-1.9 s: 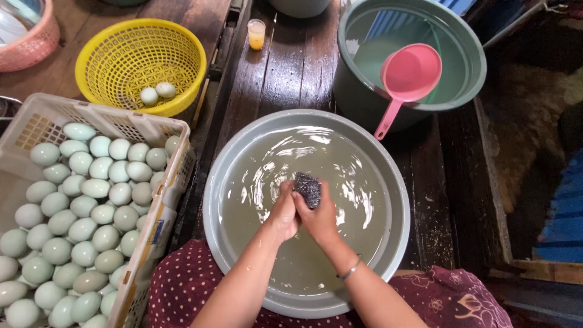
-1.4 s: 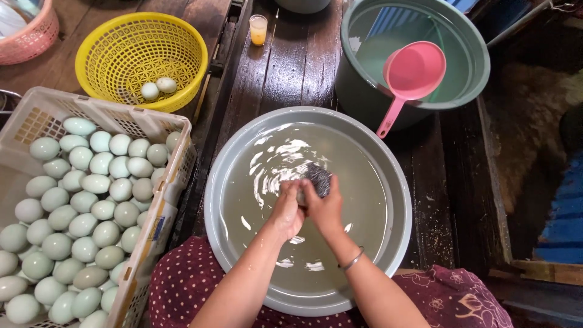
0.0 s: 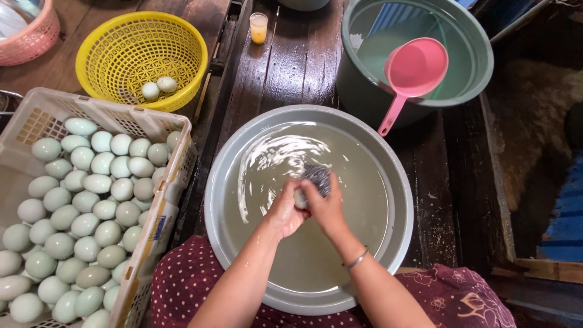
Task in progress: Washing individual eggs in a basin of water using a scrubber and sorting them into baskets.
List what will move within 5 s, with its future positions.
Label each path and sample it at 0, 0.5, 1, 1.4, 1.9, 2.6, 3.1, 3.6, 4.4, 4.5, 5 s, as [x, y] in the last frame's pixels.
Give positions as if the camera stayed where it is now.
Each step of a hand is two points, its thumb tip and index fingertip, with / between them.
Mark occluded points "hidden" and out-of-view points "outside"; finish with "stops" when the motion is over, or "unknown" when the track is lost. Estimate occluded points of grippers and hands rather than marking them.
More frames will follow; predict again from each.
left hand: [301, 178]/[308, 185] [310, 187]/[311, 195] [287, 182]/[295, 185] [303, 183]/[311, 186] [296, 178]/[302, 185] [296, 180]/[304, 180] [298, 181]/[303, 183] [301, 183]/[303, 186] [300, 182]/[301, 185] [303, 185]/[305, 189] [290, 180]/[298, 188]
right hand: [303, 181]/[315, 178] [312, 177]/[323, 176] [307, 187]/[324, 181] [308, 174]/[319, 174] [298, 186]/[312, 179] [292, 191]/[311, 180] [309, 176]/[318, 176] [306, 178]/[322, 172] [303, 184]/[315, 176] [309, 178]/[319, 176] [313, 180]/[328, 181]

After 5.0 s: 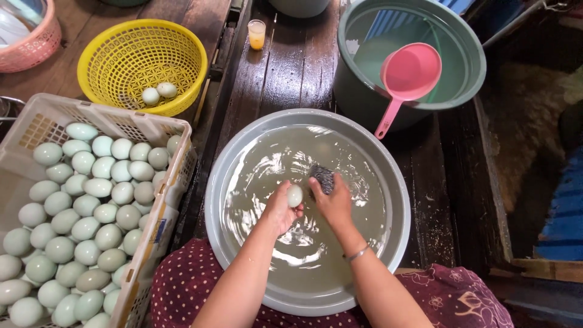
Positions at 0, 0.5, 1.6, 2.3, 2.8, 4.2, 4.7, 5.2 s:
steel wool scrubber: [322, 179] [308, 188] [307, 189] [309, 187] [311, 181] [323, 175] [308, 187] [311, 182]
pale green duck egg: [293, 196] hidden hidden hidden [298, 202] [305, 203] [292, 195] [297, 200]
left hand: [289, 182]/[297, 190] [298, 172]/[309, 182] [293, 177]/[302, 182] [295, 178]/[306, 186] [296, 177]/[304, 187] [303, 184]/[307, 192] [288, 177]/[299, 185] [301, 174]/[308, 183]
right hand: [312, 182]/[326, 183] [294, 186]/[306, 183] [292, 195]/[311, 176] [293, 193]/[309, 183] [295, 186]/[311, 178] [309, 178]/[322, 177] [292, 191]/[304, 185] [298, 186]/[312, 181]

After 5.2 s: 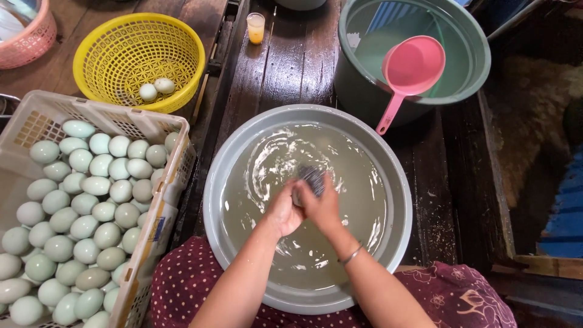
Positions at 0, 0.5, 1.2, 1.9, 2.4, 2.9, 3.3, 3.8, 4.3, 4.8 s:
steel wool scrubber: [311, 179] [321, 174] [320, 172] [321, 174] [324, 173] [306, 185] [314, 178] [321, 175] [307, 183] [324, 178]
pale green duck egg: [297, 197] [303, 198] [303, 200] [302, 202] [299, 194] [299, 196] [298, 197] [302, 196] [307, 195] [313, 193]
left hand: [301, 171]/[308, 179] [299, 180]/[307, 188] [305, 182]/[306, 188] [304, 185]/[305, 187] [297, 174]/[303, 185] [295, 174]/[312, 181] [303, 172]/[308, 182] [298, 177]/[307, 185] [295, 171]/[310, 175] [210, 101]/[212, 102]
right hand: [298, 183]/[312, 177] [309, 175]/[317, 178] [308, 175]/[316, 175] [306, 178]/[316, 176] [311, 177]/[331, 164] [291, 189]/[305, 182] [298, 179]/[313, 173] [307, 177]/[317, 171] [290, 195]/[309, 172] [309, 181]/[321, 172]

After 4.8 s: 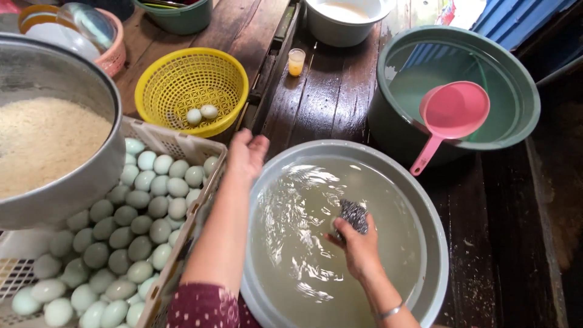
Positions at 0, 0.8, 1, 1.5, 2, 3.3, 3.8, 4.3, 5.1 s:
steel wool scrubber: [353, 218] [349, 222] [348, 218] [353, 212] [360, 214] [364, 213] [364, 213] [351, 219] [333, 218]
yellow plastic basket: [192, 93] [200, 94] [218, 79] [294, 82] [284, 148] outside outside outside hidden
left hand: [248, 132]/[250, 132] [215, 131]/[202, 140] [221, 119]/[204, 129] [267, 127]/[266, 121] [215, 196]/[204, 178] outside unknown
right hand: [337, 220]/[350, 211] [334, 226]/[342, 213] [334, 222]/[344, 213] [338, 217]/[351, 206] [344, 219]/[356, 212] [349, 217]/[362, 208] [346, 216]/[362, 210] [338, 219]/[345, 211] [330, 229]/[338, 210]

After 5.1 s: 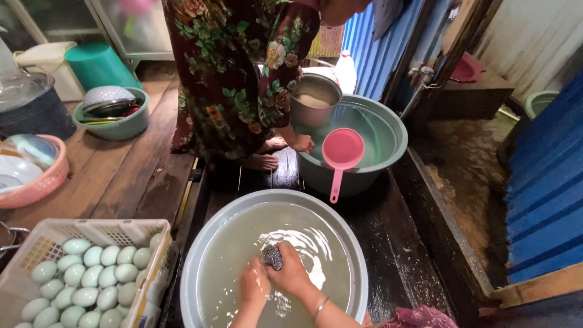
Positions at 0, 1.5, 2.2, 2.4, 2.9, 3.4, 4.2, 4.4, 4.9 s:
steel wool scrubber: [271, 257] [272, 256] [276, 249] [269, 255] [280, 246] [266, 261] [267, 261] [282, 247] [275, 257]
left hand: [255, 261]/[265, 263] [262, 257]/[272, 259] [264, 258]/[271, 258] [262, 255]/[267, 261] [267, 258]/[273, 258] [260, 255]/[271, 256] stops
right hand: [270, 267]/[274, 249] [262, 262]/[275, 249] [264, 256]/[270, 244] [260, 261]/[284, 241] [266, 255]/[279, 245] [258, 264]/[267, 245] [256, 267]/[265, 252] [268, 252]/[281, 252] [260, 261]/[276, 250]

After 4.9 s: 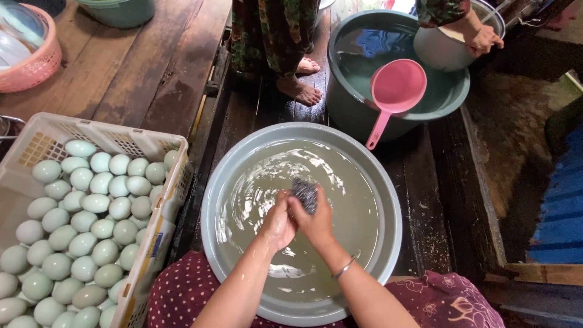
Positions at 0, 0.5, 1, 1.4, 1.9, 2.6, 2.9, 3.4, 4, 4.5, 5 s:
steel wool scrubber: [304, 194] [313, 190] [305, 193] [317, 192] [311, 193] [305, 195] [310, 191] [308, 190] [316, 183] [316, 192] [316, 185]
pale green duck egg: [296, 208] [296, 208] [292, 208] [293, 201] [294, 206] [295, 208] [295, 210] [295, 208] [297, 210] [282, 199] [299, 209]
left hand: [285, 188]/[294, 192] [289, 188]/[292, 197] [289, 188]/[293, 195] [290, 187]/[290, 189] [288, 189]/[291, 192] [293, 192]/[298, 196] [291, 191]/[297, 197] [290, 189]/[297, 196] [300, 190]/[297, 197] [273, 186]/[289, 191] [295, 190]/[298, 198]
right hand: [288, 196]/[306, 187] [293, 195]/[309, 190] [289, 197]/[304, 190] [304, 197]/[319, 191] [296, 195]/[305, 191] [296, 193]/[308, 192] [295, 194]/[306, 190] [294, 193]/[306, 191] [302, 189]/[320, 179] [306, 198]/[321, 189] [300, 187]/[316, 184]

